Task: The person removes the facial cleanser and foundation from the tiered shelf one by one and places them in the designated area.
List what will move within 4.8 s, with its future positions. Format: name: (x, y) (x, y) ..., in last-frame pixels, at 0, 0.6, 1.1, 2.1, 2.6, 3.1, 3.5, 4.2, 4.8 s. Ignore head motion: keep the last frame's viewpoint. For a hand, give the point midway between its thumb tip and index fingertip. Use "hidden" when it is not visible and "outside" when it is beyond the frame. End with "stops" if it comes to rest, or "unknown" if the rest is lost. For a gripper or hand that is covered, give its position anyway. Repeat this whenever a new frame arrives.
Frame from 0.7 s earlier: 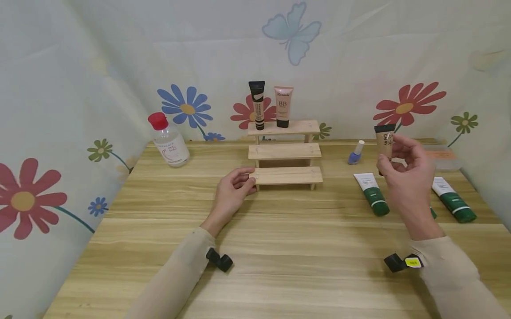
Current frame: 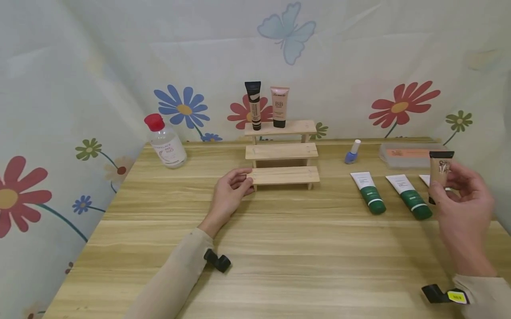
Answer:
tan foundation tube with black ends: (438, 175) (461, 209) (481, 235) (473, 248) (479, 251) stops
right hand: (430, 171) (456, 205) (479, 230) (471, 241) (469, 236) (480, 231) (489, 212) (400, 143) (330, 112)

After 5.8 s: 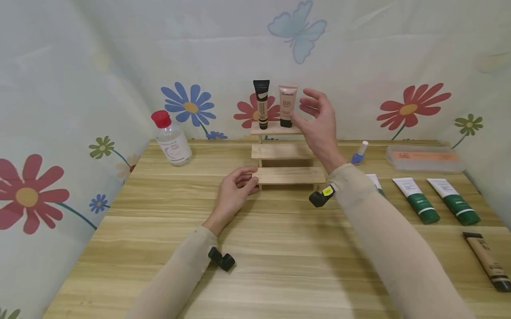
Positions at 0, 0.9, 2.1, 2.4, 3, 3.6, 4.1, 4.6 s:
pink BB cream tube: (287, 106) (287, 107) (327, 120) (346, 135) (393, 160) (429, 196) (441, 231) (444, 250)
right hand: (291, 104) (281, 106) (319, 118) (338, 130) (385, 154) (420, 188) (431, 220) (435, 235)

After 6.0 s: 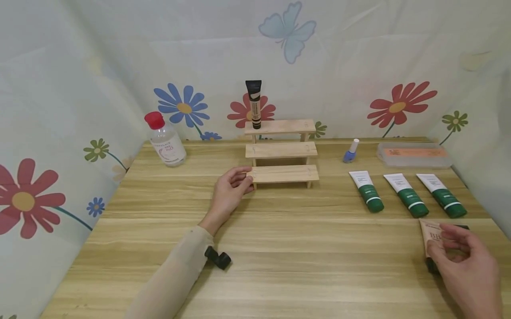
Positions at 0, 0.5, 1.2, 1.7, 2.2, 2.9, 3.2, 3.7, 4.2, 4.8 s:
right hand: (428, 229) (431, 222) (415, 175) (393, 144) (355, 124) (306, 110) (293, 107) (269, 105) (253, 105) (251, 107)

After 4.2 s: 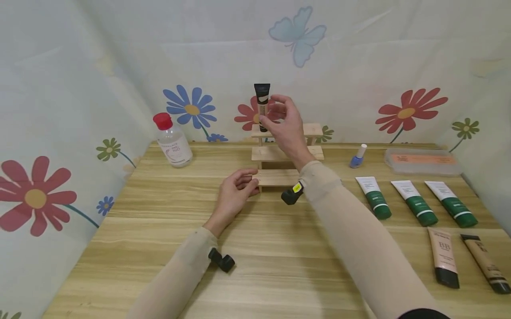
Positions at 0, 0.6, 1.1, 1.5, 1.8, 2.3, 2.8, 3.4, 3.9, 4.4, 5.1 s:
slim black and beige foundation tube: (263, 107) (263, 107) (266, 108) (277, 105) (290, 106) (329, 113) (379, 136) (395, 183) (398, 223) (397, 239) (389, 249)
right hand: (260, 108) (259, 110) (261, 110) (272, 109) (284, 109) (323, 117) (368, 139) (386, 186) (389, 221) (389, 235) (383, 239)

